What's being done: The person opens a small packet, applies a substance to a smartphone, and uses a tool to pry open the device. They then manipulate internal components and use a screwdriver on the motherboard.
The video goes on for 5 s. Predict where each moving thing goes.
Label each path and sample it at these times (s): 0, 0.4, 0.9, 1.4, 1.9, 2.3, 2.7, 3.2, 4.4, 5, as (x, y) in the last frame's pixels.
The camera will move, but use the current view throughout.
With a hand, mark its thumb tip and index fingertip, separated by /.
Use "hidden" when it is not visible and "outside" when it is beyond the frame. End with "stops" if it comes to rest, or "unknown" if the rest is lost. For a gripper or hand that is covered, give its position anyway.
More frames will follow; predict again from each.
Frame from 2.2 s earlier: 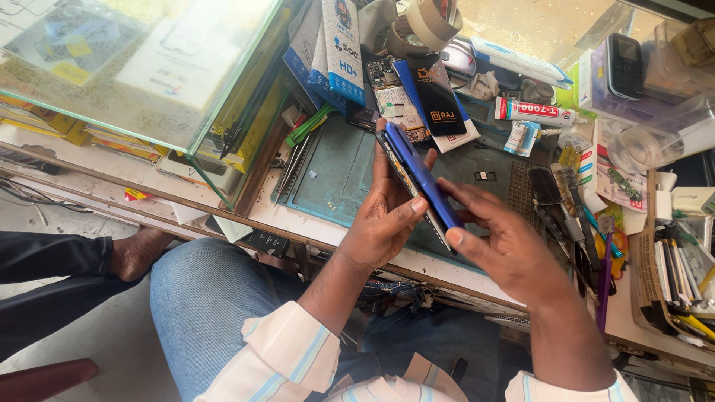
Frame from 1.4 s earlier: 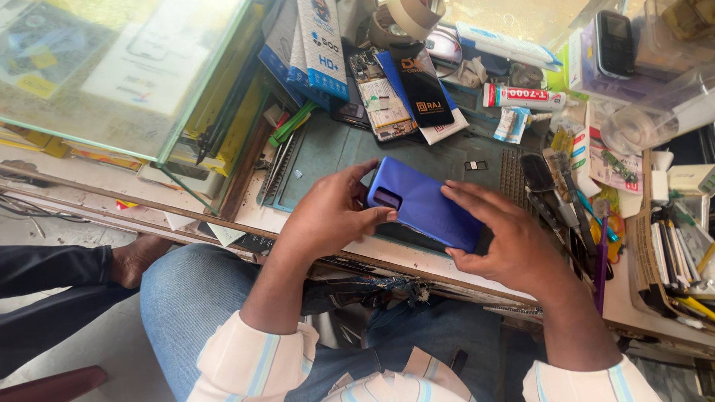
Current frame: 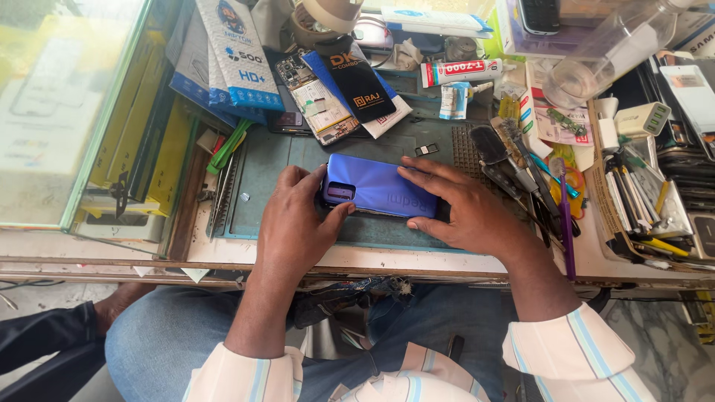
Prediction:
blue phone back cover: (381, 186) (384, 187) (373, 227) (369, 239) (365, 245) stops
smartphone body with battery: (380, 199) (379, 194) (378, 187) (378, 187) (370, 189) stops
left hand: (351, 208)/(321, 167) (342, 204)/(328, 166) (312, 231)/(321, 207) (330, 271)/(324, 215) (329, 274)/(325, 219) (329, 277)/(325, 222) (333, 277)/(326, 223) (333, 278)/(327, 223) (364, 289)/(357, 211) (356, 286)/(353, 216)
right hand: (410, 230)/(401, 170) (412, 238)/(403, 187) (419, 272)/(407, 257) (405, 276)/(407, 263) (398, 236)/(400, 216) (378, 212)/(382, 203) (381, 214)/(383, 205) (375, 225)/(378, 212) (381, 227)/(379, 204) (377, 224)/(374, 212)

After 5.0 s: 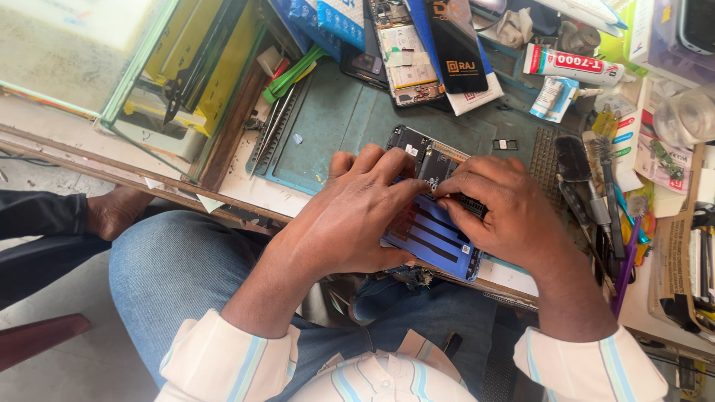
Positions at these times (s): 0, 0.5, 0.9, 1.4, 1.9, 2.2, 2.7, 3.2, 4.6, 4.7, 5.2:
left hand: (401, 268)/(420, 192) (398, 267)/(418, 192) (390, 265)/(416, 189) (396, 264)/(410, 196) (396, 267)/(412, 204) (397, 269)/(421, 196) (396, 278)/(431, 192) (403, 271)/(428, 190) (410, 267)/(421, 193) (408, 266)/(423, 192) (389, 277)/(426, 192)
right hand: (442, 209)/(443, 194) (446, 207)/(438, 185) (450, 194)/(440, 183) (449, 198)/(439, 190) (450, 205)/(449, 190) (439, 213)/(452, 196) (439, 211)/(446, 198) (452, 207)/(454, 196) (452, 199)/(453, 190) (454, 198)/(453, 190) (466, 207)/(472, 193)

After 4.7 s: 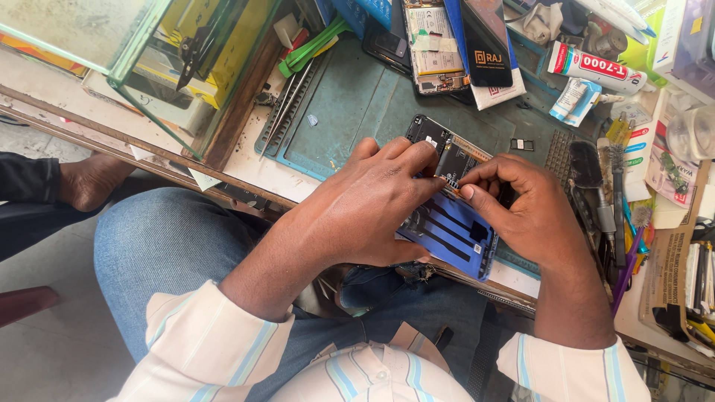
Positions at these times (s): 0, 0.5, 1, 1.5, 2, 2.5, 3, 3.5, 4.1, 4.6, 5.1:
blue phone back cover: (439, 226) (438, 229) (434, 228) (437, 224) (440, 225) (440, 223) (440, 224) (441, 221) (442, 219) (447, 217) (452, 217)
smartphone body with battery: (458, 163) (459, 164) (461, 168) (466, 167) (468, 167) (467, 167) (469, 167) (467, 167) (468, 164) (470, 162) (476, 163)
left hand: (418, 261)/(439, 186) (397, 271)/(443, 186) (377, 264)/(418, 171) (379, 258)/(407, 179) (388, 258)/(408, 178) (391, 252)/(402, 189) (385, 266)/(423, 143) (393, 240)/(425, 135) (390, 244)/(418, 143) (398, 232)/(422, 138) (401, 237)/(435, 143)
right hand: (467, 195)/(467, 187) (482, 204)/(488, 191) (478, 242)/(495, 206) (475, 246)/(492, 211) (481, 248)/(490, 212) (481, 246)/(491, 214) (494, 237)/(498, 210) (495, 223)/(504, 208) (491, 221)/(504, 207) (491, 218)/(506, 201) (500, 220)/(510, 207)

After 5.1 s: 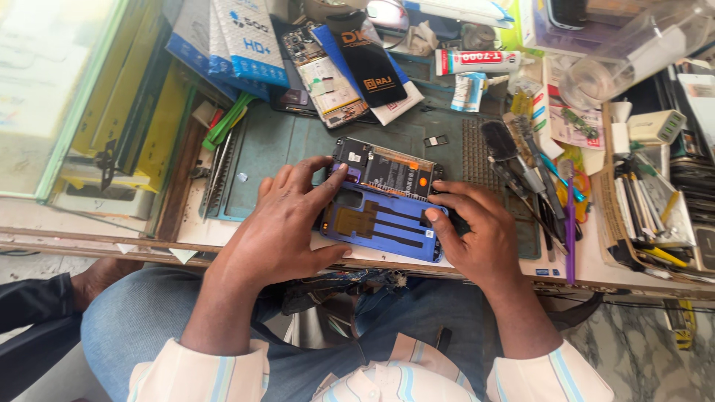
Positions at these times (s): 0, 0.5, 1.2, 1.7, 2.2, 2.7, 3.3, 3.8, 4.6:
grey precision screwdriver: (530, 179) hidden hidden (578, 144) (410, 93) (378, 132) (377, 135) (371, 145) (377, 127)
left hand: (341, 255)/(343, 166) (336, 249)/(339, 202) (333, 259)/(335, 209) (337, 257)/(330, 170) (342, 246)/(321, 164) (351, 235)/(320, 163) (352, 238)/(320, 166) (351, 237)/(319, 164) (355, 245)/(319, 166)
right hand: (428, 213)/(435, 199) (471, 188)/(473, 183) (529, 183)/(542, 179) (576, 152)/(590, 149) (401, 119)/(444, 52) (378, 151)/(380, 90) (369, 154)/(374, 99) (365, 160)/(356, 118) (369, 140)/(369, 93)

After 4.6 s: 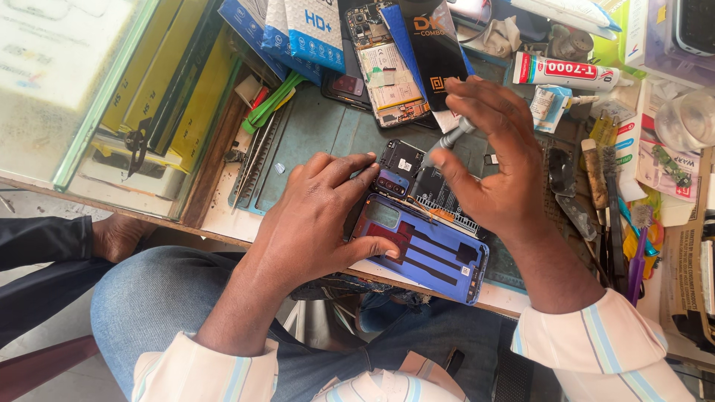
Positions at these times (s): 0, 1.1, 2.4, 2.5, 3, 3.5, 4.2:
grey precision screwdriver: (449, 140) (445, 155) (455, 139) (466, 137) (462, 171) (457, 172) (478, 156)
left hand: (396, 261)/(369, 167) (395, 263)/(369, 169) (394, 260)/(371, 168) (394, 261)/(369, 168) (389, 308)/(384, 180) (380, 298)/(347, 241) (383, 303)/(349, 235)
right hand: (435, 151)/(450, 100) (478, 144)/(453, 125) (444, 157)/(478, 99) (454, 152)/(492, 88) (463, 183)/(456, 120) (461, 168)/(453, 155) (480, 152)/(472, 143)

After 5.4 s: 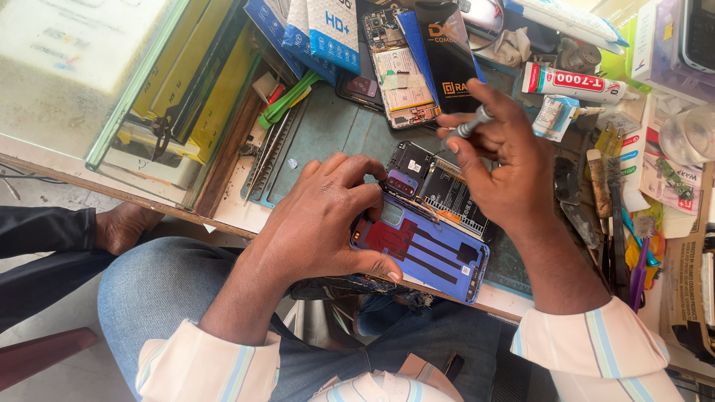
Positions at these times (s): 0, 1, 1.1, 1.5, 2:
right hand: (451, 140)/(475, 82) (472, 130)/(481, 83) (495, 140)/(474, 86) (463, 138)/(478, 89) (470, 137)/(478, 82)

